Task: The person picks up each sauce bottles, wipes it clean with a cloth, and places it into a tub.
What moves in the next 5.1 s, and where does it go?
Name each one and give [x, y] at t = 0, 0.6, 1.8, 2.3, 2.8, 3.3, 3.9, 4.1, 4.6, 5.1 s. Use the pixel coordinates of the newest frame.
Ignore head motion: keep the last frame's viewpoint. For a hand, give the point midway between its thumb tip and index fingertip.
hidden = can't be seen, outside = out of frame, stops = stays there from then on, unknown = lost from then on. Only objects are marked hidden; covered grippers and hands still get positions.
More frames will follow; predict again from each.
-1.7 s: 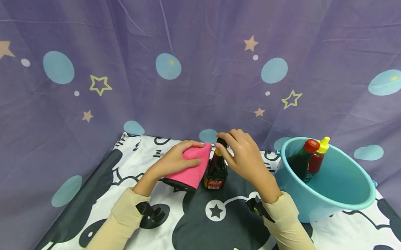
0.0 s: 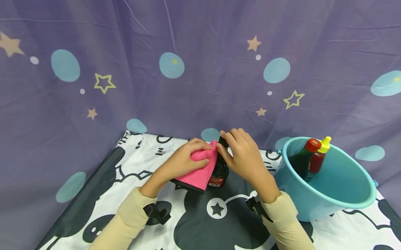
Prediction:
pink cloth with dark edge: [199, 168] [195, 169] [191, 173] [188, 180] [188, 181] [185, 172] [197, 161] [200, 161] [201, 161] [199, 164]
left hand: [206, 155] [202, 159] [197, 165] [194, 173] [194, 174] [193, 163] [203, 148] [206, 148] [206, 151] [206, 155]

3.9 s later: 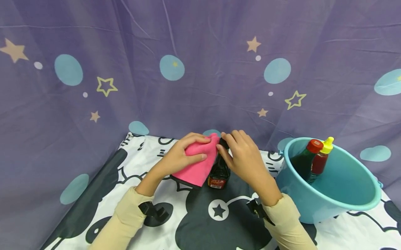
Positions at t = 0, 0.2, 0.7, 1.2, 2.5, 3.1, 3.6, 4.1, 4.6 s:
pink cloth with dark edge: [197, 162] [201, 162] [202, 162] [200, 165] [193, 175] stops
left hand: [204, 149] [206, 149] [207, 152] [207, 156] [200, 167] stops

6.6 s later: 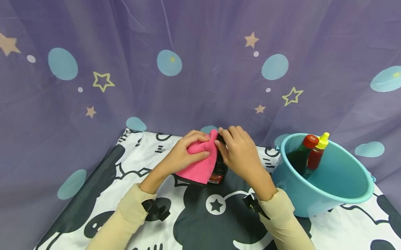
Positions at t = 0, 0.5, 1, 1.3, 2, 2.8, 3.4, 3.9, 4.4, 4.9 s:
pink cloth with dark edge: [199, 159] [198, 162] [196, 166] [194, 168] [190, 171] [187, 176] [188, 179] [184, 173] [185, 166] [186, 162]
left hand: [205, 148] [204, 153] [202, 157] [200, 160] [195, 164] [192, 171] [191, 175] [190, 168] [192, 158] [193, 153]
right hand: [213, 136] [213, 136] [212, 136] [213, 136] [213, 136] [213, 136] [213, 137] [214, 138] [215, 142] [215, 144]

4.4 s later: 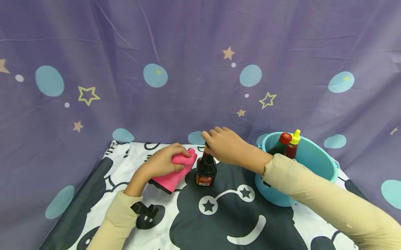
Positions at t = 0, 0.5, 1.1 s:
dark sauce bottle with black cap: [207, 167] [207, 167] [221, 159]
right hand: [203, 146] [203, 147] [225, 137]

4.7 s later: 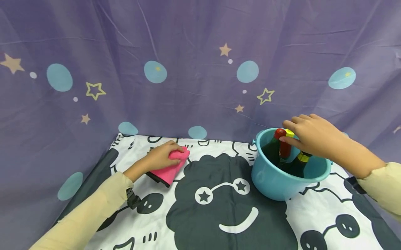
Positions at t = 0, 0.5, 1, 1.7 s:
right hand: [280, 137] [262, 121] [243, 115] [222, 127]

